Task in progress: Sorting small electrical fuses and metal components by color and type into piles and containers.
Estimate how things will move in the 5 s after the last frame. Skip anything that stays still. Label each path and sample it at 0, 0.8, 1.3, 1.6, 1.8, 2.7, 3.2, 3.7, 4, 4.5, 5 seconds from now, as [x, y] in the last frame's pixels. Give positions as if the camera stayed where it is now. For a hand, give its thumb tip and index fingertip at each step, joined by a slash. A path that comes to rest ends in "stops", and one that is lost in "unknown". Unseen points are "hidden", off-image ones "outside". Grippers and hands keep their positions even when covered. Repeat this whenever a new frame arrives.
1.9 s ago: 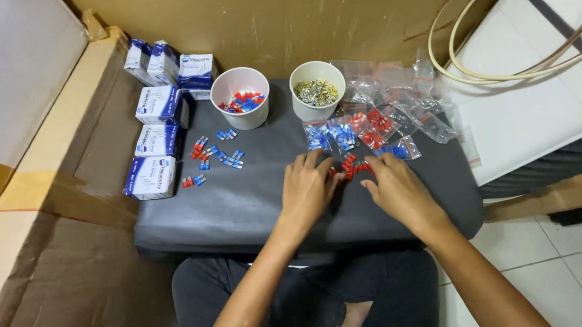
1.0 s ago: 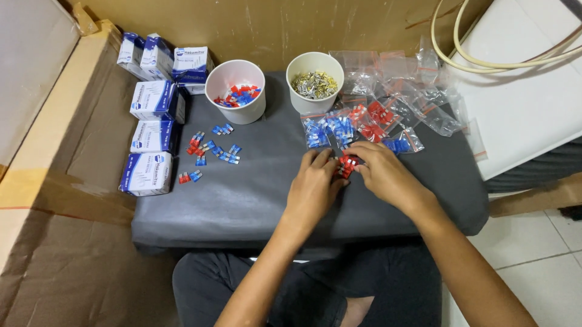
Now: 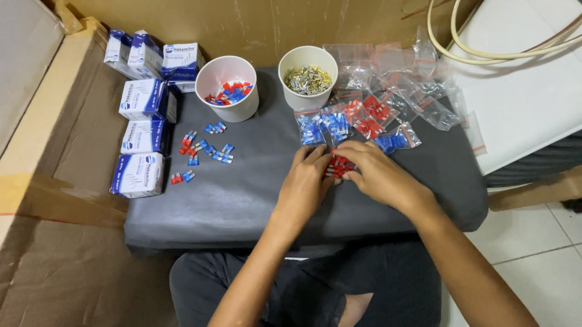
small clear zip bag: hidden hidden hidden hidden hidden [331, 103] [327, 114] [321, 120] [320, 122] [321, 117] [325, 114]
left hand: [336, 183]/[332, 156] [399, 160]/[391, 138] [422, 130]/[417, 103] [422, 116]/[419, 93] [421, 114]/[418, 93] [321, 99]/[317, 69] [323, 121]/[326, 115] [321, 125]/[324, 108] [321, 126]/[324, 107] [317, 118]/[326, 101] [321, 121]/[326, 107]
right hand: [348, 176]/[336, 153] [399, 145]/[396, 125] [438, 128]/[424, 111] [436, 121]/[425, 100] [434, 121]/[426, 94] [348, 103]/[351, 97] [329, 112]/[329, 108] [326, 119]/[326, 112] [321, 127]/[321, 123] [328, 138]/[322, 126] [342, 125]/[335, 106]

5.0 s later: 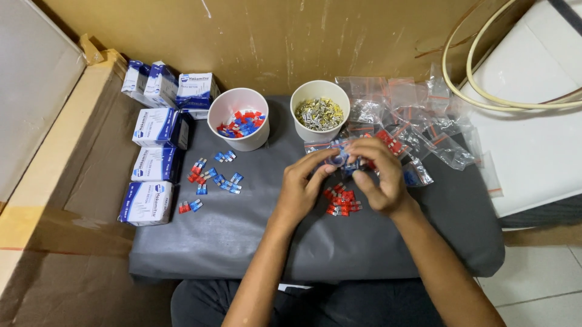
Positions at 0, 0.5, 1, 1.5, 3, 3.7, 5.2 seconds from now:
red blade fuse: hidden hidden [333, 193] [343, 167] hidden hidden hidden
red blade fuse: hidden hidden hidden hidden [337, 192] [343, 165] hidden
left hand: [332, 167]/[338, 152] [327, 161]/[330, 145] [327, 162]/[330, 147] [331, 166]/[334, 149] [326, 162]/[332, 148] [326, 164]/[332, 149] [320, 163]/[330, 150]
right hand: [354, 173]/[347, 152] [337, 200]/[334, 187] [331, 201]/[331, 194] [344, 168]/[346, 164] [339, 193]/[336, 187] [345, 167]/[344, 162] [348, 164]/[348, 159]

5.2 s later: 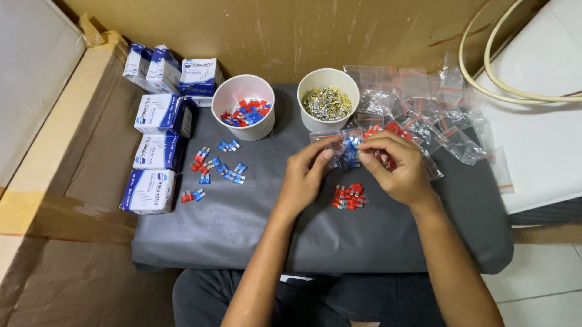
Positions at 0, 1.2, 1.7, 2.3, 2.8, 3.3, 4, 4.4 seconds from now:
small clear zip bag: [337, 151] [343, 155] [348, 158] [338, 153] [334, 150] [334, 150] [339, 154] [345, 160]
red blade fuse: [339, 191] [357, 149] [358, 153] hidden hidden hidden hidden hidden
red blade fuse: hidden [345, 193] [345, 193] [345, 193] [345, 193] [344, 188] [354, 153] [351, 157]
left hand: [330, 153]/[340, 140] [338, 156]/[348, 144] [340, 160]/[351, 147] [333, 154]/[344, 144] [331, 153]/[339, 140] [329, 152]/[339, 142] [335, 156]/[344, 143] [341, 162]/[352, 149]
right hand: [359, 155]/[359, 150] [358, 149]/[366, 148] [358, 151]/[361, 151] [358, 153]/[356, 156] [342, 201]/[341, 189] [343, 196]/[343, 186] [358, 154]/[362, 150] [359, 153]/[358, 154]

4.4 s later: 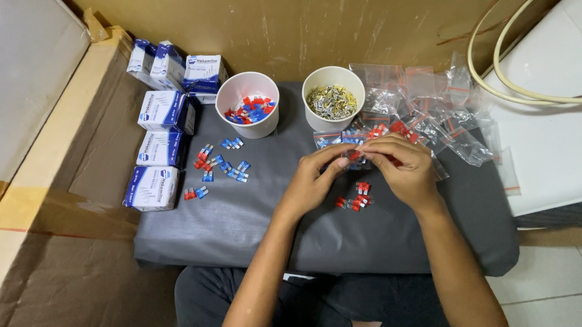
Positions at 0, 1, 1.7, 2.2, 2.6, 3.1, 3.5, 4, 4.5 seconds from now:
small clear zip bag: [350, 158] [335, 146] [339, 146] [353, 158] [352, 158] [348, 155] [339, 150] stops
red blade fuse: [343, 203] [343, 203] [350, 169] [365, 147] [360, 150] hidden hidden hidden hidden
red blade fuse: [363, 187] [363, 187] [363, 187] [363, 187] [363, 187] [363, 187] [363, 187] [351, 187] [350, 185]
left hand: [346, 160]/[357, 147] [331, 147]/[339, 133] [336, 150]/[344, 137] [349, 164]/[356, 147] [349, 166]/[354, 148] [345, 162]/[349, 145] [338, 153]/[341, 139] stops
right hand: [364, 151]/[363, 152] [348, 187]/[341, 179] [350, 171]/[351, 166] [367, 147]/[371, 145] [363, 150]/[363, 150] [368, 150]/[368, 141] [365, 190]/[355, 174] [355, 181]/[347, 174] [352, 193]/[345, 185]

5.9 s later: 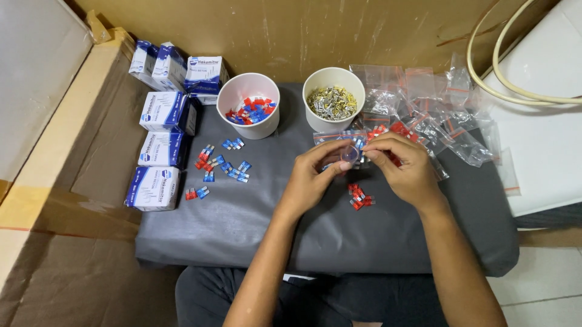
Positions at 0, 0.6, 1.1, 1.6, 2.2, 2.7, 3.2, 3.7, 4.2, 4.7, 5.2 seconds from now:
small clear zip bag: [350, 156] [342, 147] [343, 148] [350, 159] [350, 162] [351, 160] [342, 150] [343, 151] [352, 161] stops
red blade fuse: [354, 189] [354, 188] [351, 173] [369, 148] [364, 156] hidden hidden hidden hidden hidden hidden
red blade fuse: [359, 195] [359, 195] [359, 195] [359, 195] [359, 195] [359, 195] [358, 191] [356, 168] [366, 151] [360, 155] hidden
left hand: [352, 167]/[350, 143] [341, 155]/[344, 137] [341, 156]/[344, 139] [352, 167]/[354, 146] [355, 171]/[358, 148] [353, 169]/[356, 148] [344, 158]/[344, 141] [343, 160]/[347, 143] [352, 172]/[356, 151] [353, 172]/[357, 152] [349, 166]/[353, 149]
right hand: [367, 149]/[365, 152] [353, 198]/[347, 183] [353, 177]/[348, 171] [367, 151]/[370, 146] [365, 155]/[367, 153] [367, 154]/[366, 151] [354, 199]/[348, 185] [358, 170]/[356, 164] [368, 151]/[367, 148] [367, 154]/[362, 151] [367, 157]/[367, 150]

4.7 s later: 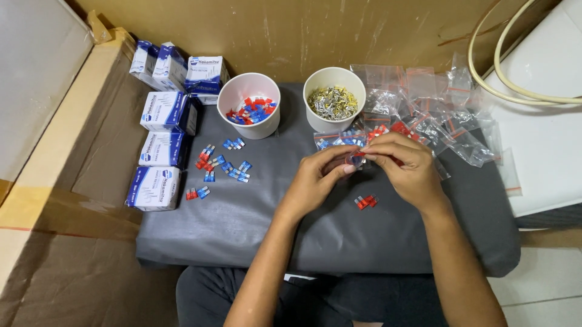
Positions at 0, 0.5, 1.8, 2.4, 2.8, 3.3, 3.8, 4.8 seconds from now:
small clear zip bag: [353, 162] [351, 158] [350, 155] [350, 164] [353, 158] [341, 150] [343, 150] [349, 156]
red blade fuse: [361, 203] [361, 203] [370, 151] [360, 163] hidden hidden hidden hidden
red blade fuse: [371, 201] [371, 201] [371, 201] [371, 201] [371, 201] [371, 201] [361, 181] [361, 160]
left hand: [354, 171]/[357, 151] [350, 166]/[354, 148] [352, 163]/[351, 143] [357, 172]/[358, 151] [353, 166]/[354, 144] [340, 153]/[341, 136] [344, 157]/[343, 141] [349, 162]/[348, 144]
right hand: [368, 153]/[363, 151] [368, 156]/[367, 149] [371, 152]/[374, 150] [364, 162]/[363, 162] [374, 148]/[371, 142] [363, 209]/[354, 191] [362, 187]/[357, 176] [364, 164]/[364, 157]

